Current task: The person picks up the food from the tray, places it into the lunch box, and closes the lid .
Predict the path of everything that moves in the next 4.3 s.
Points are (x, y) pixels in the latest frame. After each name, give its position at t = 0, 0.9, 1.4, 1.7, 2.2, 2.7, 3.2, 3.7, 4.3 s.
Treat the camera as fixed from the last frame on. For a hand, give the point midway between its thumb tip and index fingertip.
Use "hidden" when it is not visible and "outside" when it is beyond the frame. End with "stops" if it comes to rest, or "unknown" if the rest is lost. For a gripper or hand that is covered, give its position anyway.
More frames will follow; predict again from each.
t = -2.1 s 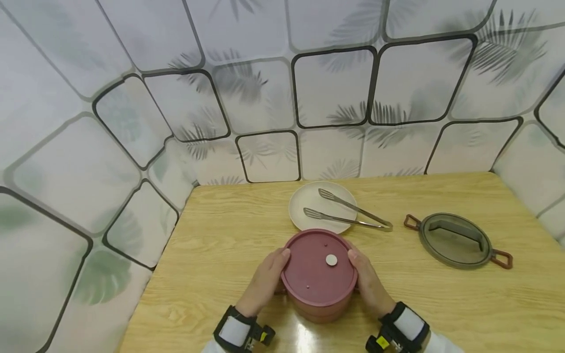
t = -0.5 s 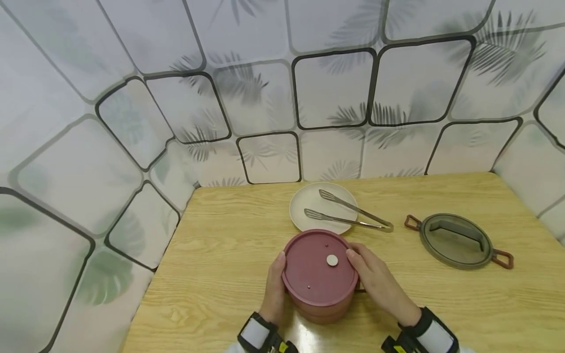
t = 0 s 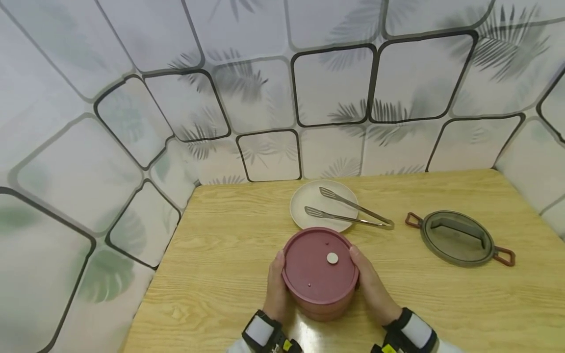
transparent gray lid with handle and red clasps: (457, 237) (457, 237) (457, 237) (457, 237) (455, 237) (454, 238) (445, 225) (357, 243) (317, 263)
right hand: (346, 243) (345, 242) (353, 238) (410, 216) (432, 227) (432, 232) (426, 224) (350, 254) (306, 279)

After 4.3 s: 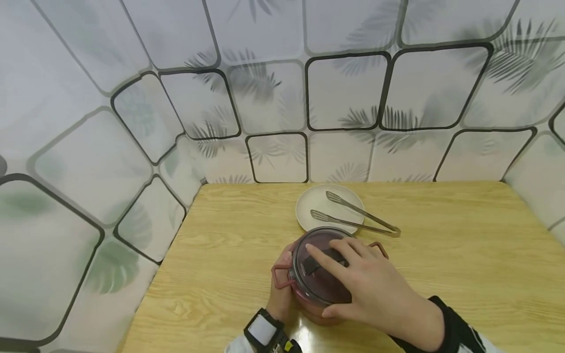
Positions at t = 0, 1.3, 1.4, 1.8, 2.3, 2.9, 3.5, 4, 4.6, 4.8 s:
left hand: (296, 245) (290, 247) (290, 247) (284, 251) (283, 252) (284, 256) (297, 236) stops
right hand: (314, 281) (305, 269) (314, 262) (340, 249) (345, 247) stops

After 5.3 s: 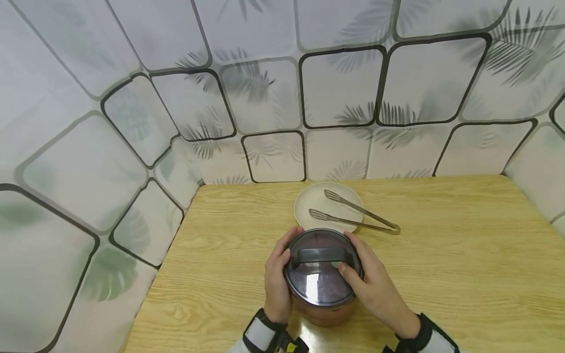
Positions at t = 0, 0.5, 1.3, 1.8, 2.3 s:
right hand: (341, 245) (344, 247) (344, 248) (357, 241) (356, 242)

